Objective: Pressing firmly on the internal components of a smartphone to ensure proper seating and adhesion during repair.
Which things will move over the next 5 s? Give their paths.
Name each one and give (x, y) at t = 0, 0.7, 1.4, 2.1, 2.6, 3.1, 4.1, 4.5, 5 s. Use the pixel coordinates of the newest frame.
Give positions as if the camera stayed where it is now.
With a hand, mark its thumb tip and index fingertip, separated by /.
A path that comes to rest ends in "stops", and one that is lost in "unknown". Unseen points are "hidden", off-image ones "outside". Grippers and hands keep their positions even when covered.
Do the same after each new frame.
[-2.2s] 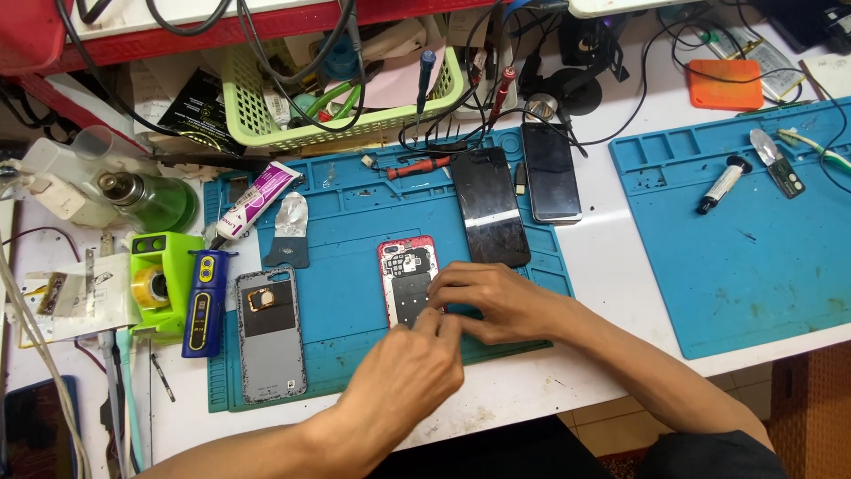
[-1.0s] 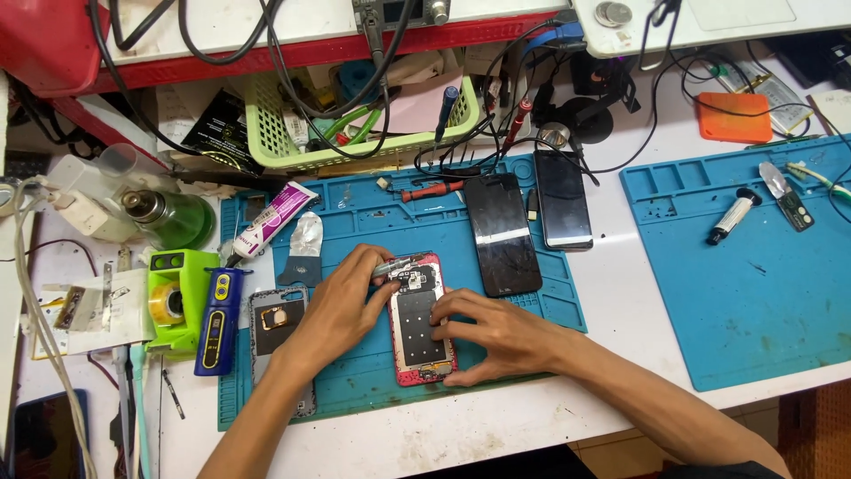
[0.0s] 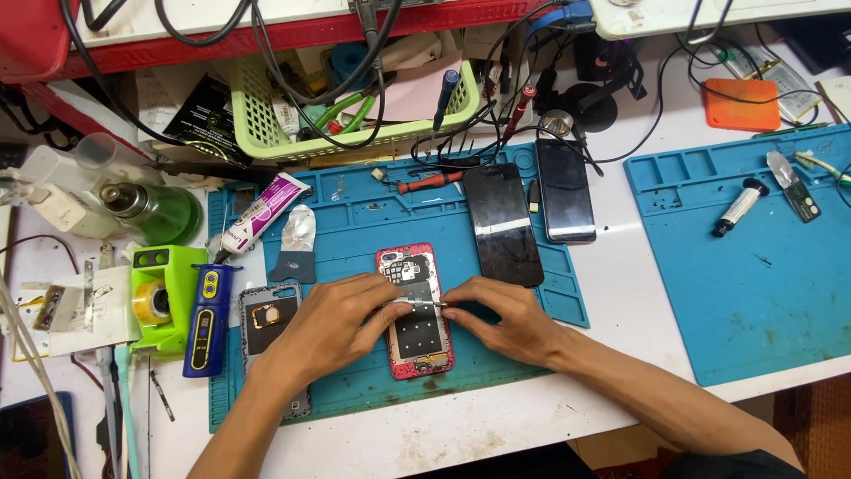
silver precision screwdriver: (418, 303) (420, 315) (422, 306) (438, 309) (436, 309) (436, 307) hidden hidden hidden
left hand: (406, 302)/(402, 307) (413, 314)/(409, 322) (404, 304)/(401, 319) (428, 319)/(405, 318) (416, 320)/(399, 314) (420, 322)/(398, 321) (411, 345)/(419, 356) (418, 345)/(425, 354) (437, 354)/(443, 360)
right hand: (451, 309)/(438, 299) (451, 312)/(440, 314) (456, 297)/(453, 298) (453, 311)/(455, 306) (453, 311)/(455, 303) (455, 308)/(457, 302) (448, 332)/(435, 324) stops

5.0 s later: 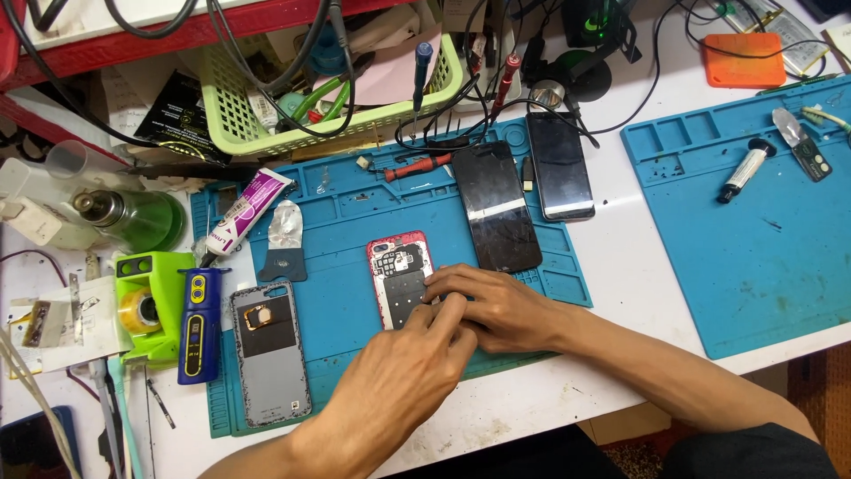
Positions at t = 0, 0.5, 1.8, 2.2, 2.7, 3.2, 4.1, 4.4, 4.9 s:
opened red smartphone: (404, 289) (404, 292) (405, 293) (403, 294) (404, 295) (406, 299) (406, 303) (406, 301) (408, 313)
left hand: (433, 344)/(440, 351) (446, 344)/(449, 350) (458, 342)/(449, 355) (482, 340)/(446, 342) (445, 337)/(441, 346) (437, 339)/(435, 355) (449, 343)/(443, 349) (437, 341)/(442, 336) (314, 261)/(302, 270)
right hand: (446, 320)/(434, 311) (442, 341)/(435, 310) (441, 339)/(429, 317) (441, 328)/(441, 318) (440, 338)/(441, 318) (441, 327)/(432, 318) (437, 335)/(429, 321) (437, 337)/(434, 312) (435, 344)/(421, 324)

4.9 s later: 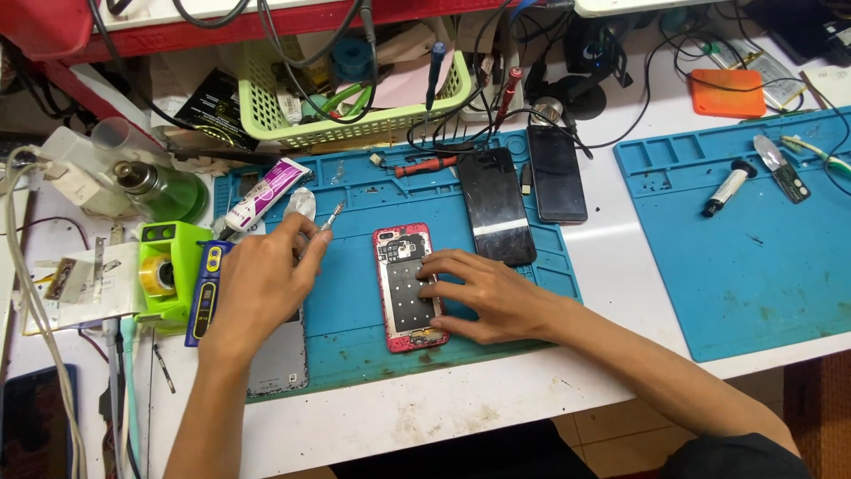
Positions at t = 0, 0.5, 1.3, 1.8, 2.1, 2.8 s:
left hand: (328, 232)/(315, 242) (368, 245)/(364, 230) (380, 254)/(379, 232) (379, 253)/(380, 230) (346, 241)/(359, 223) (270, 283)/(271, 278)
right hand: (433, 321)/(421, 302) (427, 357)/(404, 302) (429, 352)/(408, 303) stops

